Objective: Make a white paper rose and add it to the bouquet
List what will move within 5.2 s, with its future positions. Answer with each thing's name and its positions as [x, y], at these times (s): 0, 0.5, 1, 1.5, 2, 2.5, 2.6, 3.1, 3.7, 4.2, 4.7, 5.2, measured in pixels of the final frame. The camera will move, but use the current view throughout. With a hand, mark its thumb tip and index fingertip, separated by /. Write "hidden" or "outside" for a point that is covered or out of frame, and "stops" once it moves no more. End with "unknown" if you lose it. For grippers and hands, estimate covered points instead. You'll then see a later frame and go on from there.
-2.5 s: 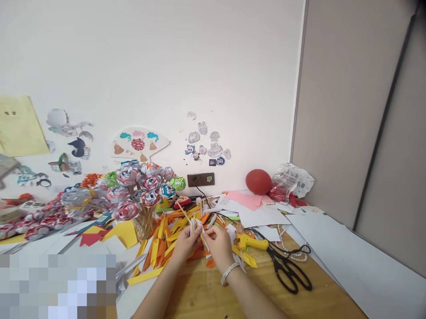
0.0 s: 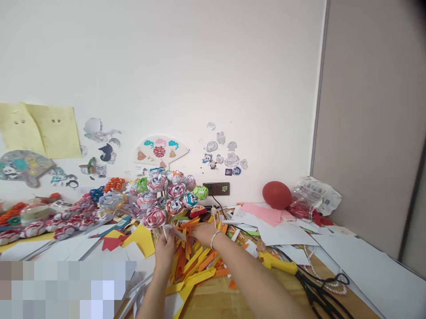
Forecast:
bundle of folded white paper strips: [172, 232] [179, 233] [179, 233] [217, 237] [228, 242] [224, 244] [224, 244] [223, 245] [222, 246] [217, 241] stops
left hand: [174, 227]/[172, 242] [180, 226]/[181, 234] [180, 225]/[180, 238] [218, 231]/[215, 243] [235, 242]/[230, 253] [232, 241]/[227, 253] [231, 240]/[228, 253] [229, 238]/[226, 256] [230, 239]/[224, 257] [226, 236]/[226, 237] [226, 237]/[223, 239] [228, 238]/[222, 237]
right hand: [198, 238]/[192, 239] [189, 241]/[189, 235] [205, 225]/[202, 231] [229, 241]/[226, 238] [239, 247]/[232, 246] [235, 256]/[228, 250] [235, 255]/[229, 251] [234, 256]/[230, 259] [232, 262]/[226, 258] [230, 253]/[227, 255] [231, 256]/[224, 245] [233, 255]/[225, 244]

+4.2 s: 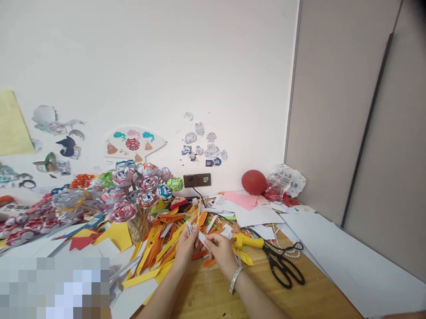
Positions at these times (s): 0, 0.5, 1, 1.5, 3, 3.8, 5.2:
bundle of folded white paper strips: [191, 229] [192, 231] [191, 230] hidden [202, 231] [203, 229] [176, 225]
right hand: [203, 239]/[202, 241] [205, 241]/[199, 232] [207, 240]/[200, 231] [211, 235]/[208, 239] [218, 233]/[211, 233] [210, 238]/[202, 236] [199, 255]/[190, 251]

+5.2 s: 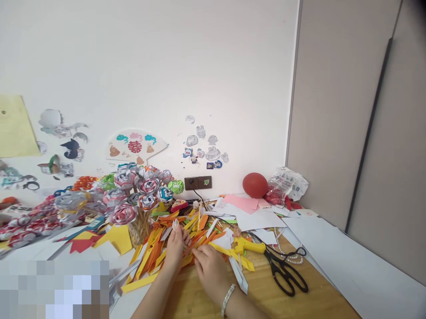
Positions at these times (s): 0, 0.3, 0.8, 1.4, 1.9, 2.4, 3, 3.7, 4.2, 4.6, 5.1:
bundle of folded white paper strips: [176, 228] [203, 237] [207, 254] [185, 227] [165, 232] [176, 232] [197, 242] [179, 231] [175, 226] [182, 226] [190, 228]
folded yellow paper strip: hidden hidden hidden hidden hidden hidden hidden [174, 281] [181, 259] [198, 237] [200, 240]
left hand: [183, 224]/[183, 235] [202, 229]/[201, 243] [212, 237]/[217, 254] [192, 228]/[188, 233] [163, 242]/[165, 244] [185, 236]/[180, 242] [204, 250]/[199, 256] [188, 232]/[184, 241] [186, 226]/[183, 234] [193, 227]/[185, 234] [200, 228]/[193, 237]
right hand: [200, 259]/[190, 255] [209, 237]/[204, 235] [213, 237]/[215, 243] [215, 230]/[212, 229] [216, 239]/[211, 239] [211, 236]/[209, 235] [204, 240]/[201, 244] [184, 278]/[186, 275] [189, 263]/[190, 262] [208, 243]/[203, 244] [204, 247]/[196, 242]

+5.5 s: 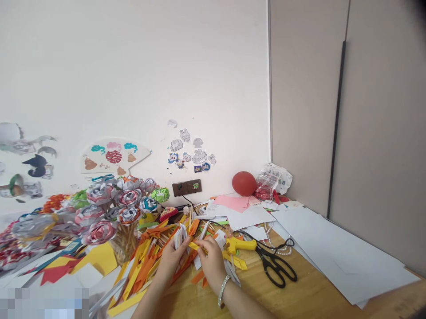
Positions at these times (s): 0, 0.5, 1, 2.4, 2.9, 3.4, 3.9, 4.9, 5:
bundle of folded white paper strips: [180, 237] [182, 237] [172, 236] [189, 241] [188, 240] [162, 239] [167, 238] [185, 239] [185, 239]
folded yellow paper strip: [194, 246] [196, 251] [191, 254] [197, 236] [194, 235] hidden hidden hidden hidden
folded white paper strip: hidden hidden hidden hidden hidden hidden [199, 219] [194, 241] [193, 242]
left hand: [192, 237]/[185, 247] [194, 240]/[190, 242] [185, 234]/[181, 239] [200, 239]/[196, 248] [198, 238]/[195, 250] [174, 233]/[169, 245] [179, 233]/[174, 244] [195, 235]/[192, 246] [195, 235]/[192, 247]
right hand: [201, 249]/[194, 243] [197, 250]/[196, 254] [196, 256]/[194, 259] [203, 245]/[199, 248] [200, 247]/[197, 249] [209, 233]/[203, 234] [205, 222]/[203, 223] [197, 240]/[190, 234] [197, 241]/[189, 235]

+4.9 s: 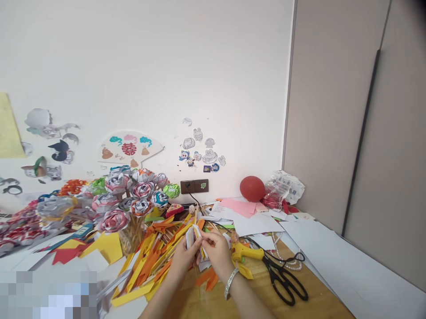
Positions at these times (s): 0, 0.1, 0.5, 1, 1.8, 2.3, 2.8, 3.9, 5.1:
bundle of folded white paper strips: [192, 237] [192, 238] [177, 234] [174, 233] [173, 234] [175, 233] [194, 242] [201, 249] [205, 245]
folded white paper strip: hidden hidden hidden [188, 269] [179, 268] [200, 234] [199, 245] hidden hidden
left hand: [203, 235]/[199, 245] [203, 235]/[198, 246] [188, 228]/[187, 241] [184, 229]/[180, 241] [184, 230]/[180, 241] [185, 229]/[183, 239] [202, 236]/[198, 247] [208, 244]/[207, 251] [205, 238]/[208, 241]
right hand: [203, 240]/[197, 234] [203, 242]/[196, 234] [207, 243]/[199, 235] [196, 256]/[197, 258] [189, 264]/[191, 270] [206, 243]/[198, 235] [202, 244]/[197, 242] [206, 240]/[202, 229] [210, 234]/[207, 237]

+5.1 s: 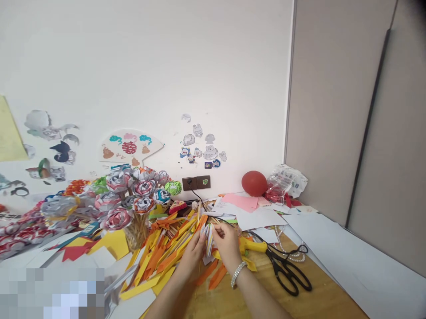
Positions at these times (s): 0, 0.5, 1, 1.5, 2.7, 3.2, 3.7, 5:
bundle of folded white paper strips: [208, 239] [207, 238] [209, 243] [214, 235] [217, 235] [218, 231] [222, 233] [218, 237]
left hand: [208, 233]/[211, 236] [212, 236]/[214, 239] [211, 242]/[219, 247] [214, 244]/[218, 243] [217, 238]/[221, 237] unknown
right hand: [213, 229]/[210, 231] [209, 231]/[211, 232] [213, 231]/[212, 229] [216, 226]/[217, 226] [217, 224]/[219, 221] [216, 223]/[218, 219] [220, 220]/[221, 223] [217, 225]/[218, 223]

